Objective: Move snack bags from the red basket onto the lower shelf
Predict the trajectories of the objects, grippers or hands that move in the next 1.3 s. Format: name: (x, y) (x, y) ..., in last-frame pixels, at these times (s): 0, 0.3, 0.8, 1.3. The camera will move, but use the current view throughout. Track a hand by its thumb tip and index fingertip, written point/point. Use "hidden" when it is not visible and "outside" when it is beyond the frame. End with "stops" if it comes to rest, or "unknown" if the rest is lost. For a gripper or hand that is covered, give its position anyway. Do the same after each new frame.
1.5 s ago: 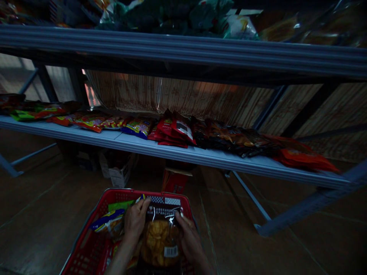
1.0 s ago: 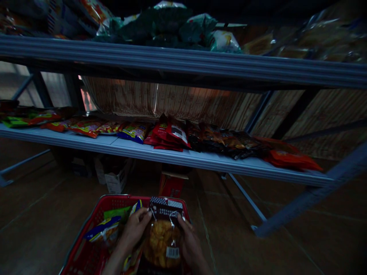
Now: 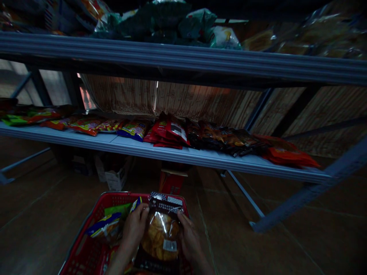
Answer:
black potato chip bag with checkered top: (161, 233) (167, 227) (157, 231) (154, 221)
left hand: (148, 208)/(151, 210) (160, 225)/(159, 212) (155, 224)/(155, 216) (146, 221)/(153, 207)
right hand: (178, 210)/(172, 209) (181, 208)/(174, 211) (176, 213)/(164, 211) (170, 218)/(164, 214)

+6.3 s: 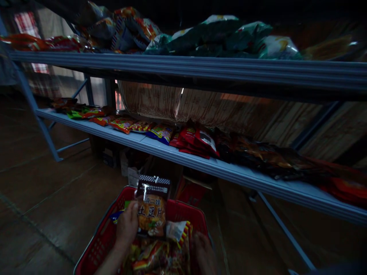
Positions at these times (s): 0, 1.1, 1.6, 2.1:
black potato chip bag with checkered top: (151, 207) (128, 223) (128, 223) (126, 223)
snack bag with yellow and red striped edges: (179, 238) (159, 239) (179, 244) (186, 244)
left hand: (138, 204)/(141, 208) (118, 211)/(120, 214) (117, 211)/(121, 213) (114, 209)/(117, 214)
right hand: (197, 234)/(194, 232) (157, 257)/(163, 232) (143, 260)/(134, 243) (175, 241)/(173, 242)

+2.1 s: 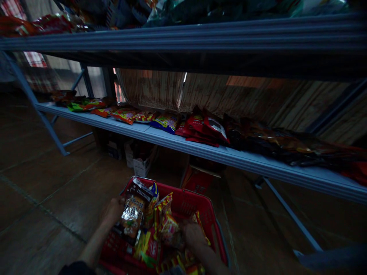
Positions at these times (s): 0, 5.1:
black potato chip bag with checkered top: (134, 211) (199, 209)
red snack bag with yellow sticks picture: (147, 248) (139, 200)
snack bag with yellow and red striped edges: (194, 229) (192, 241)
left hand: (123, 198)/(125, 203) (127, 200)/(127, 193)
right hand: (182, 226)/(181, 228) (216, 208)/(211, 211)

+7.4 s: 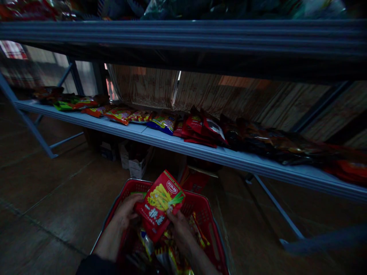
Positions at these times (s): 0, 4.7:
red snack bag with yellow sticks picture: (161, 204) (170, 207)
left hand: (144, 198)/(144, 196) (163, 217)/(164, 214)
right hand: (167, 209)/(166, 204) (178, 231)/(176, 214)

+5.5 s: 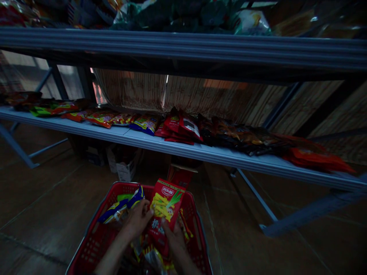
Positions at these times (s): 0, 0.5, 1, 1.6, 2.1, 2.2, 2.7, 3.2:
red snack bag with yellow sticks picture: (164, 209) (154, 202) (159, 201) (160, 201) (165, 204) (167, 211) (161, 210) (161, 206)
left hand: (151, 210)/(150, 205) (154, 209)/(154, 200) (152, 202)/(152, 197) unknown
right hand: (164, 218)/(162, 209) (159, 227)/(162, 207) (170, 216)/(167, 211) (169, 220)/(172, 205) (157, 230)/(169, 207) (158, 228)/(166, 207) (170, 224)/(171, 209) (172, 217)/(171, 205)

